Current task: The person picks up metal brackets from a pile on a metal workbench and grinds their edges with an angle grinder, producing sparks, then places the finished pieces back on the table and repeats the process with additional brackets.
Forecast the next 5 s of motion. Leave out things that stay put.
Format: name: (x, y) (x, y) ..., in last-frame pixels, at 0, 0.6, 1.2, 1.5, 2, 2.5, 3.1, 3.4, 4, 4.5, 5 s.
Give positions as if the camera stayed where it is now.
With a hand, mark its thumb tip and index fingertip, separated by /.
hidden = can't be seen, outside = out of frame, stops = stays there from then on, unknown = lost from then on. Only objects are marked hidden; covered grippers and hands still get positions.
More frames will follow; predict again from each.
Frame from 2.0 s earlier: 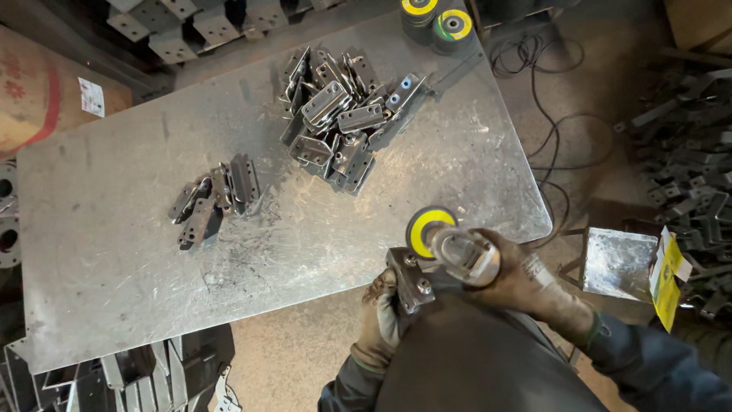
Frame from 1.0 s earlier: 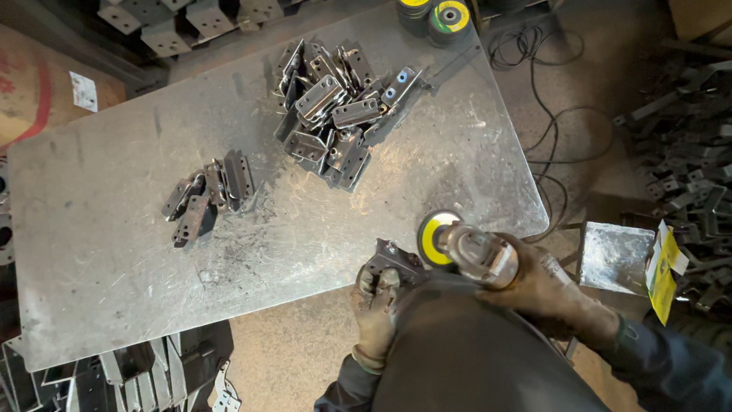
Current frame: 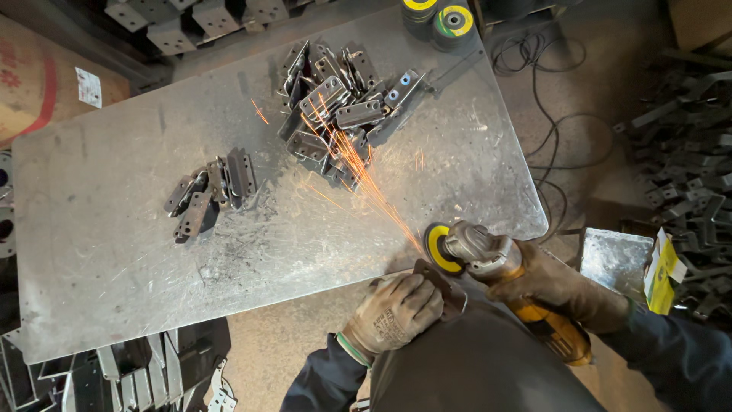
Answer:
angle grinder with yellow disc: (499, 263) (497, 237) (466, 231) (457, 233) (421, 230) (416, 228) stops
metal angle bracket with holes: (440, 286) (378, 242) (391, 244) (385, 250) (391, 249) stops
left hand: (426, 315)/(436, 296) (392, 266)/(385, 235) (423, 276)/(400, 245) (384, 262)/(363, 245) (383, 256)/(379, 240) (386, 262)/(381, 239) (382, 262)/(379, 240) (386, 257)/(378, 240) (385, 266)/(380, 242) stops
right hand: (490, 294)/(487, 250) (484, 266)/(481, 233) (453, 256)/(451, 224) (442, 260)/(445, 222) (417, 263)/(430, 221) (412, 260)/(428, 218) (406, 257)/(421, 217) (405, 257)/(418, 217) (403, 257)/(416, 216) (406, 259)/(417, 217) (410, 258)/(424, 219)

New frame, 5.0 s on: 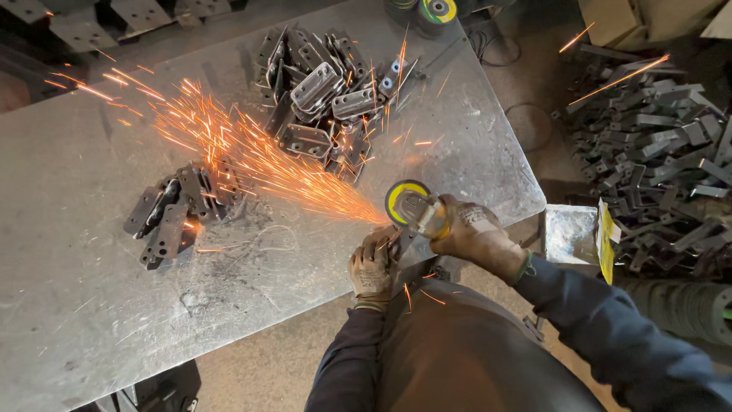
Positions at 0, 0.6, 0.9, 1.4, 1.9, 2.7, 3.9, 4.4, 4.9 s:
angle grinder with yellow disc: (429, 216) (477, 215) (493, 224) (457, 226) (434, 226) (429, 225) stops
metal angle bracket with holes: (400, 243) (391, 233) (392, 231) (394, 241) (391, 251) (391, 252) (395, 251) (395, 254) (395, 257)
left hand: (392, 259)/(385, 236) (389, 256)/(371, 236) (384, 244)/(382, 219) (396, 266)/(389, 242) (393, 268)/(388, 247) (397, 266)/(388, 244) stops
right hand: (434, 248)/(440, 206) (464, 248)/(467, 207) (477, 253)/(506, 198) (457, 259)/(459, 220) (439, 257)/(441, 209) (436, 257)/(436, 215) (434, 261)/(437, 210) (436, 267)/(439, 213) (436, 261)/(438, 217)

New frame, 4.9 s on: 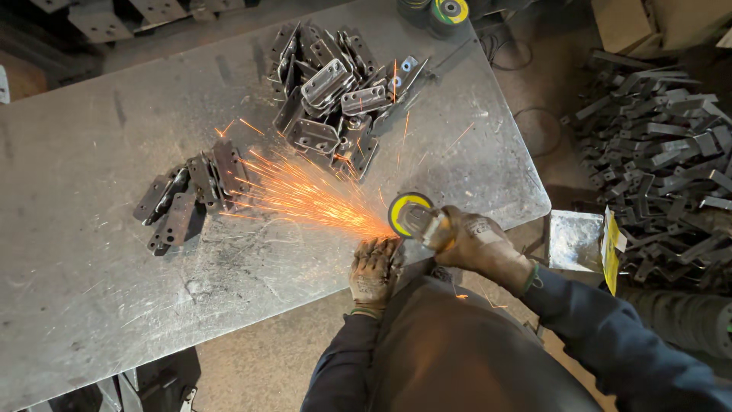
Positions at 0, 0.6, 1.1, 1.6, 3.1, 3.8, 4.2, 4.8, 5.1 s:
angle grinder with yellow disc: (432, 228) (481, 215) (507, 198) (482, 193) (513, 226) (453, 238) (435, 239) (410, 221) (396, 212)
metal angle bracket with holes: (397, 253) (403, 234) (427, 232) (432, 234) (397, 231) (397, 232) (394, 229) (392, 233) (389, 234)
left hand: (397, 258)/(390, 239) (404, 263)/(394, 235) (442, 266)/(426, 247) (519, 239)/(511, 219) (407, 261)/(359, 226) (412, 257)/(366, 221) (414, 256)/(369, 215) stops
right hand: (438, 259)/(442, 215) (469, 242)/(471, 210) (496, 226)/(493, 196) (484, 221)/(476, 185) (497, 253)/(505, 216) (459, 271)/(465, 218) (441, 268)/(444, 223) (424, 247)/(428, 209) (406, 234)/(412, 197)

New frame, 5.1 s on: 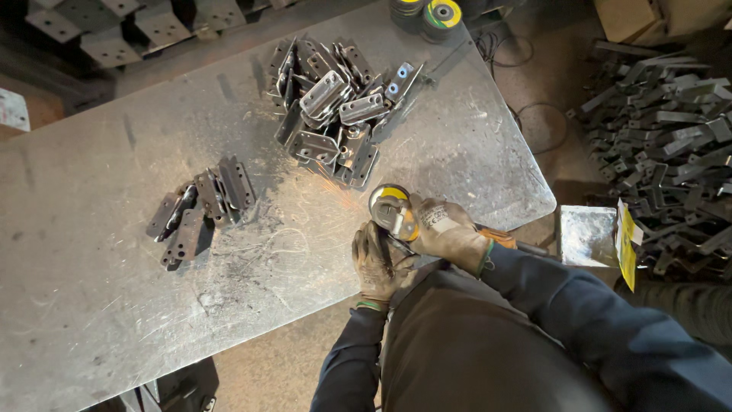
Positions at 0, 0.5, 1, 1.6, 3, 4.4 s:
angle grinder with yellow disc: (399, 217) (395, 209) (400, 215) (430, 225) (443, 222) (435, 232)
left hand: (419, 258)/(370, 221) (419, 257)/(370, 223) (419, 257)/(371, 223) (421, 257)/(377, 221) (374, 246)/(382, 233) (371, 247)/(379, 235)
right hand: (410, 239)/(415, 202) (406, 233)/(414, 193) (411, 239)/(415, 204) (440, 255)/(447, 220) (452, 252)/(459, 214) (448, 261)/(449, 218)

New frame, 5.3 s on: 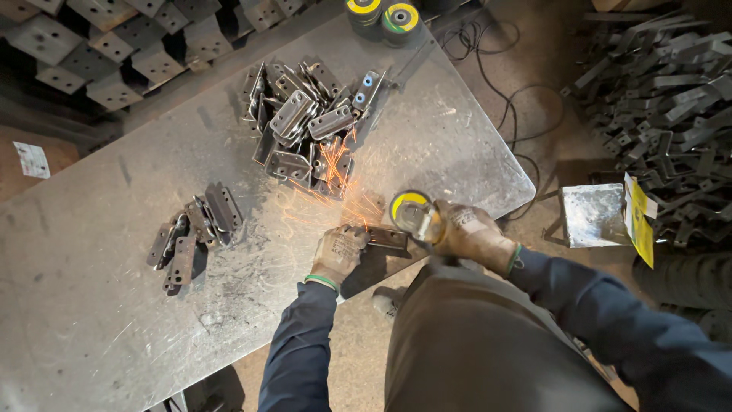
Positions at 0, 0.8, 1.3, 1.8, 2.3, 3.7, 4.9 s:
angle grinder with yellow disc: (424, 221) (435, 212) (397, 214) (391, 216) (391, 216) (418, 217) (496, 196)
left hand: (357, 250)/(362, 242) (394, 270)/(349, 236) (406, 257)/(349, 227) (408, 256)/(352, 226) (408, 255)/(352, 225) (405, 254)/(352, 226) (352, 249)/(338, 247)
right hand: (434, 247)/(438, 212) (444, 246)/(444, 195) (411, 235)/(408, 197) (406, 238)/(398, 192) (409, 239)/(404, 201) (426, 241)/(424, 202) (497, 229)/(485, 197)

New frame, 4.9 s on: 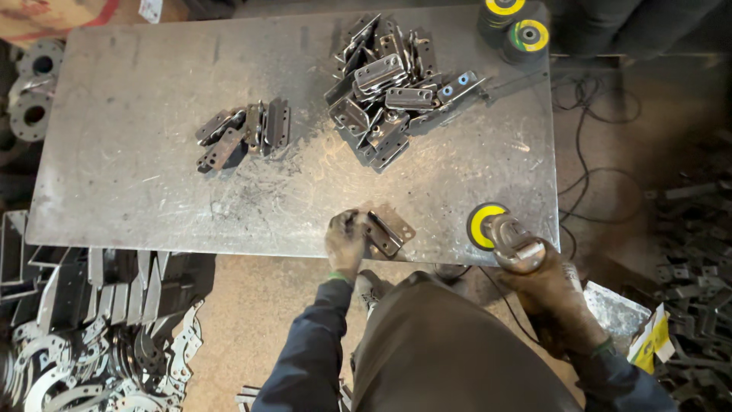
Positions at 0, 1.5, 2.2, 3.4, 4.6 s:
angle grinder with yellow disc: (518, 246) (499, 247) (445, 237) (446, 190) (449, 241)
metal angle bracket with holes: (387, 230) (417, 218) (411, 214) (418, 217) (416, 218)
left hand: (365, 218)/(354, 211) (421, 249)/(397, 191) (424, 248)/(395, 194) (425, 247)/(404, 199) (420, 247)/(406, 202)
right hand: (501, 275)/(508, 242) (491, 278)/(515, 243) (442, 266)/(464, 233) (442, 218)/(465, 189) (447, 266)/(466, 238)

